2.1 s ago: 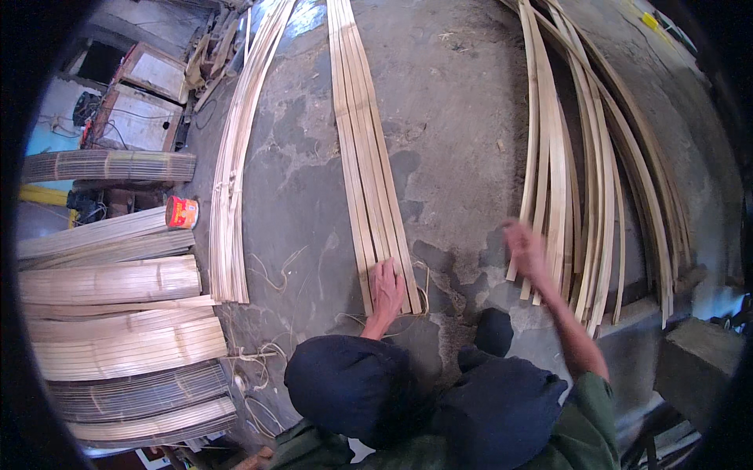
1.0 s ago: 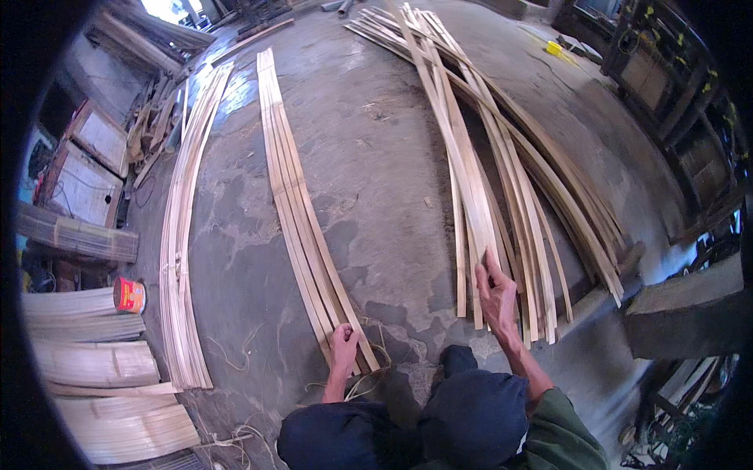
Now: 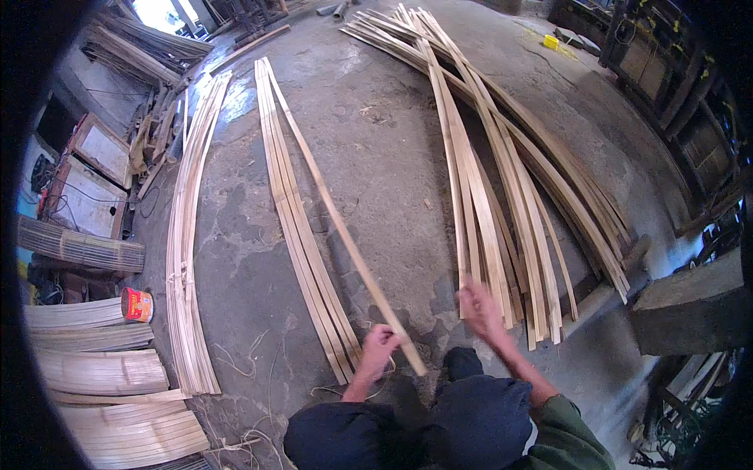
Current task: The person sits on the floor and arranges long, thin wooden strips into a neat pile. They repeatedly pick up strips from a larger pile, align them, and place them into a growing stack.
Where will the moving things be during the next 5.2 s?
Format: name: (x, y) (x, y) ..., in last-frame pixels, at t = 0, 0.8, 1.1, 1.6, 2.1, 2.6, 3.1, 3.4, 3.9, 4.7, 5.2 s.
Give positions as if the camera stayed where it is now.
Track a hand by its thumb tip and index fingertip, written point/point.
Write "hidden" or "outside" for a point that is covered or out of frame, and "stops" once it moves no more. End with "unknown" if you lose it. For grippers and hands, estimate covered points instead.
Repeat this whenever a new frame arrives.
long thin bamboo strip: (329, 206) (505, 121) (531, 134) (531, 140) hidden hidden hidden hidden hidden hidden hidden
long thin bamboo strip: (298, 214) (298, 214) (298, 214) (298, 214) (306, 229) (336, 173) (421, 110) (459, 115) (465, 129) hidden hidden
long thin bamboo strip: (292, 215) (292, 215) (292, 215) (292, 215) (292, 215) (292, 215) (292, 215) (292, 215) (292, 215) (329, 195) (451, 95)
left hand: (401, 336)/(398, 330) (404, 340)/(405, 334) (395, 342)/(397, 338) (360, 337)/(351, 332) (368, 340)/(358, 330) (371, 339)/(352, 327) (365, 342)/(348, 326) (365, 342)/(349, 327) (364, 343)/(349, 327) (418, 345)/(404, 323) (399, 339)/(396, 327)
right hand: (466, 295)/(471, 280) (564, 239)/(569, 225) (594, 237)/(596, 229) (585, 236)/(587, 225) (371, 325)/(371, 322) (408, 276)/(408, 271) (473, 256)/(483, 234) (485, 251)/(495, 235) (500, 264)/(509, 250) (403, 314)/(401, 308) (532, 230)/(535, 212)

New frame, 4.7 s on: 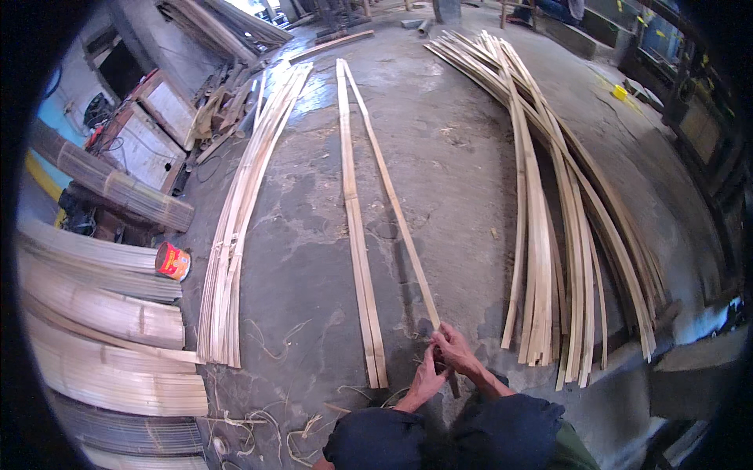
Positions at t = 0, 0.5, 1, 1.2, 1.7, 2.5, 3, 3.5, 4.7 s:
long thin bamboo strip: (394, 206) (529, 136) (601, 158) (604, 166) (597, 173) hidden hidden hidden hidden
long thin bamboo strip: (355, 214) (355, 214) (355, 214) (355, 214) (355, 214) (353, 223) (399, 180) (512, 155) (534, 184)
long thin bamboo strip: (348, 215) (348, 215) (348, 215) (348, 215) (348, 215) (343, 225) (354, 215) (353, 207) (375, 221)
left hand: (448, 365)/(439, 342) (432, 356)/(431, 344) (431, 382)/(434, 369) (428, 390)/(431, 378) (382, 367)/(378, 358) (380, 350)/(370, 341) (383, 351)/(382, 346) (375, 351)/(373, 345) (411, 362)/(411, 362)
right hand: (440, 333)/(438, 328) (577, 272)/(582, 256) (634, 258)/(637, 250) (643, 256)/(646, 247) (642, 262)/(646, 255) (386, 344)/(389, 341) (436, 289)/(440, 277) (537, 306)/(549, 285) (541, 330)/(550, 315)

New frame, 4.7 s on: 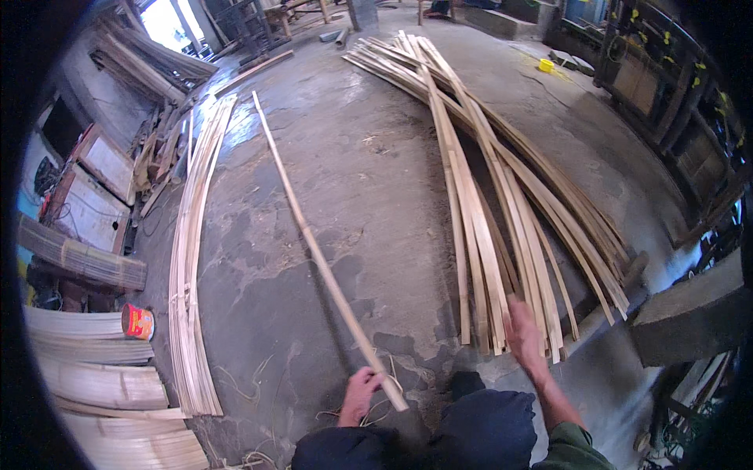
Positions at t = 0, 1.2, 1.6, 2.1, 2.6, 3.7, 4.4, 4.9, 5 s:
long thin bamboo strip: (313, 247) (505, 132) (519, 143) (527, 150) hidden hidden hidden hidden hidden
tied bundle of bamboo strips: hidden hidden hidden hidden (183, 316) (197, 299) (205, 296) stops
tied bundle of bamboo strips: hidden hidden hidden hidden (169, 314) (169, 314) (181, 302) (160, 299) (166, 298)
left hand: (382, 375)/(382, 374) (402, 380)/(404, 375) (400, 382)/(401, 377) (394, 386)/(396, 380) (287, 390)/(279, 387) (256, 381)/(247, 382) (211, 376)/(196, 380) (177, 382)/(165, 383) (178, 379)/(162, 377)
right hand: (503, 319)/(509, 302) (569, 238)/(572, 224) (588, 238)/(591, 228) (596, 254)/(599, 243) (591, 248)/(598, 235) (507, 264)/(497, 254) (509, 276)/(502, 266) (503, 271)/(495, 263) (504, 277)/(497, 269)

